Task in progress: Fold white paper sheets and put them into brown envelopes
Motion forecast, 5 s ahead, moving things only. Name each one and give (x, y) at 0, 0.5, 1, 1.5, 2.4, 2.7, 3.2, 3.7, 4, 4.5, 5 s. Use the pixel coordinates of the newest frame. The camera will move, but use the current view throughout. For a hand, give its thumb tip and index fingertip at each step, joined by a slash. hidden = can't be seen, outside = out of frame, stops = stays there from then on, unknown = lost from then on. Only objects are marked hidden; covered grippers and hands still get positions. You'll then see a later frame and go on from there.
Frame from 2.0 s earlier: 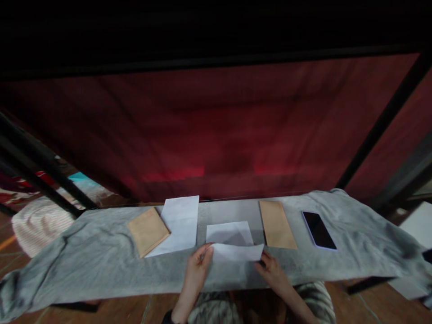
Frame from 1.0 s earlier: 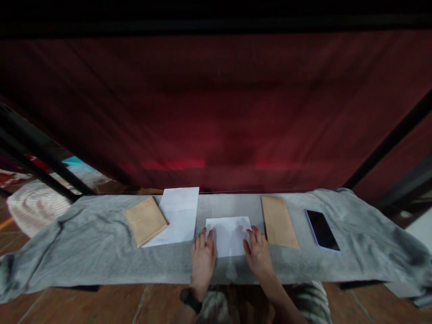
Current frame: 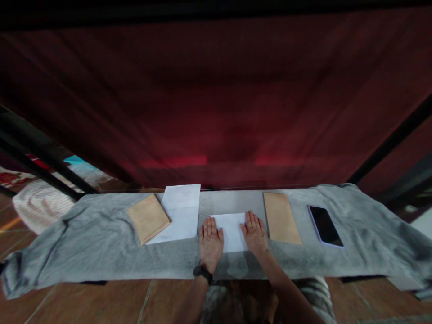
left hand: (219, 231)/(213, 219) (219, 231)/(213, 219) (238, 228)/(233, 216) (229, 230)/(222, 218) (234, 232)/(230, 220) (227, 233)/(222, 220) (223, 235)/(220, 221) (227, 233)/(219, 221) (228, 234)/(220, 221) (228, 234)/(219, 221) (215, 234)/(212, 226)
right hand: (243, 226)/(248, 214) (236, 233)/(238, 221) (245, 234)/(247, 221) (245, 234)/(248, 220) (245, 234)/(248, 220) (245, 234)/(248, 220) (228, 231)/(229, 220) (238, 232)/(241, 219) (244, 236)/(248, 222) (239, 255)/(239, 238) (242, 256)/(244, 237)

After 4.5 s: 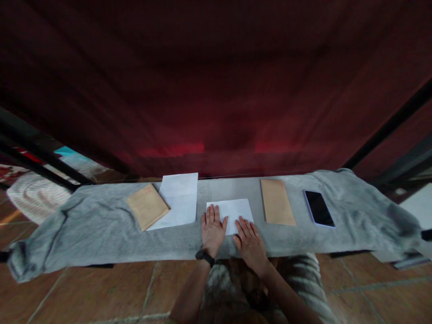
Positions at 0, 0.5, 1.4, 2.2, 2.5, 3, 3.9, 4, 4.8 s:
white paper sheet: (229, 217) (229, 217) (241, 204) (234, 218) stops
left hand: (224, 219)/(216, 207) (212, 220)/(209, 212) (223, 223)/(221, 216) (217, 236)/(214, 224) (228, 232)/(227, 217) (226, 226)/(223, 213) (231, 220)/(230, 206) (230, 220)/(231, 207) (219, 218)/(213, 207)
right hand: (235, 238)/(235, 223) (238, 238)/(240, 222) (252, 214)/(242, 210) (247, 234)/(241, 239) (240, 228)/(237, 219) (244, 230)/(246, 215) (236, 217)/(235, 208) (232, 214)/(230, 206) (242, 216)/(246, 204)

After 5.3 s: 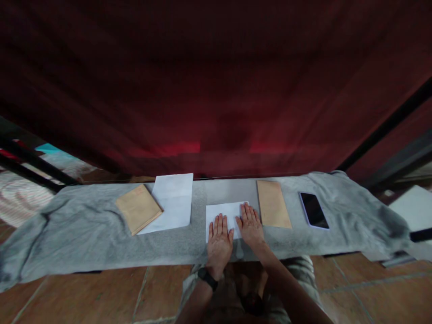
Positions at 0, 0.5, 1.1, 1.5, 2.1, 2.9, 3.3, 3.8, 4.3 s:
white paper sheet: (229, 221) (231, 222) (230, 221) (230, 221) (230, 220) (225, 219) (229, 223) (228, 218) (228, 212)
left hand: (230, 231)/(227, 217) (227, 233)/(225, 218) (218, 231)/(212, 218) (235, 221)/(232, 209) (217, 210)/(217, 203) (209, 227)/(208, 230) (211, 231)/(212, 233) (214, 232)/(215, 230) (214, 221)/(214, 225)
right hand: (239, 218)/(243, 205) (236, 230)/(234, 216) (243, 231)/(246, 216) (244, 230)/(245, 216) (244, 230)/(246, 216) (251, 234)/(247, 218) (255, 244)/(240, 228) (249, 228)/(244, 226) (245, 220)/(246, 211)

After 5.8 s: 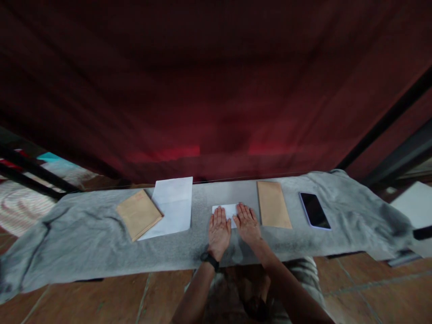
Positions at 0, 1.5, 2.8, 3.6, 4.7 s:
left hand: (227, 222)/(224, 210) (222, 220)/(217, 208) (219, 217)/(221, 213) (213, 226)/(213, 212) (222, 228)/(218, 215)
right hand: (236, 218)/(237, 207) (234, 226)/(235, 213) (244, 224)/(238, 215) (245, 232)/(242, 219) (240, 227)/(241, 213)

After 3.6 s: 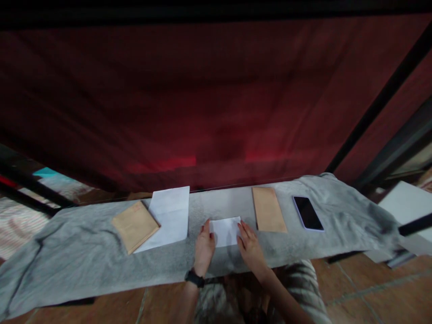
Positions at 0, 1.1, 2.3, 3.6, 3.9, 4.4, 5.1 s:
left hand: (209, 234)/(210, 220) (219, 236)/(215, 222) (243, 228)/(241, 217) (214, 229)/(211, 225) (212, 227)/(212, 229) (209, 239)/(211, 240) (219, 241)/(224, 232)
right hand: (241, 238)/(238, 226) (236, 233)/(237, 220) (241, 248)/(239, 233) (240, 247)/(240, 231) (244, 246)/(243, 230) (249, 244)/(247, 229) (235, 248)/(231, 236)

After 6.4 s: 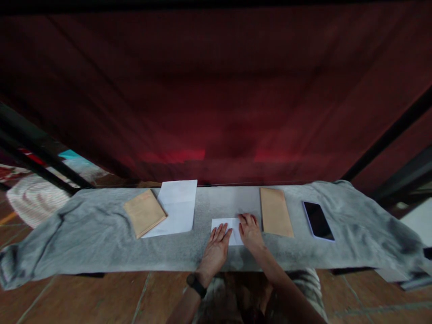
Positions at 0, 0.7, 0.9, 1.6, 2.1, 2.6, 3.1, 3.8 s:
left hand: (226, 242)/(232, 231) (220, 234)/(217, 220) (235, 236)/(235, 222) (219, 235)/(216, 220) (220, 235)/(216, 222) (233, 237)/(232, 223) (221, 232)/(218, 221) (217, 228)/(221, 231)
right hand: (242, 225)/(237, 217) (240, 239)/(240, 224) (243, 241)/(239, 226) (239, 239)/(239, 225) (239, 250)/(241, 233) (242, 250)/(241, 234) stops

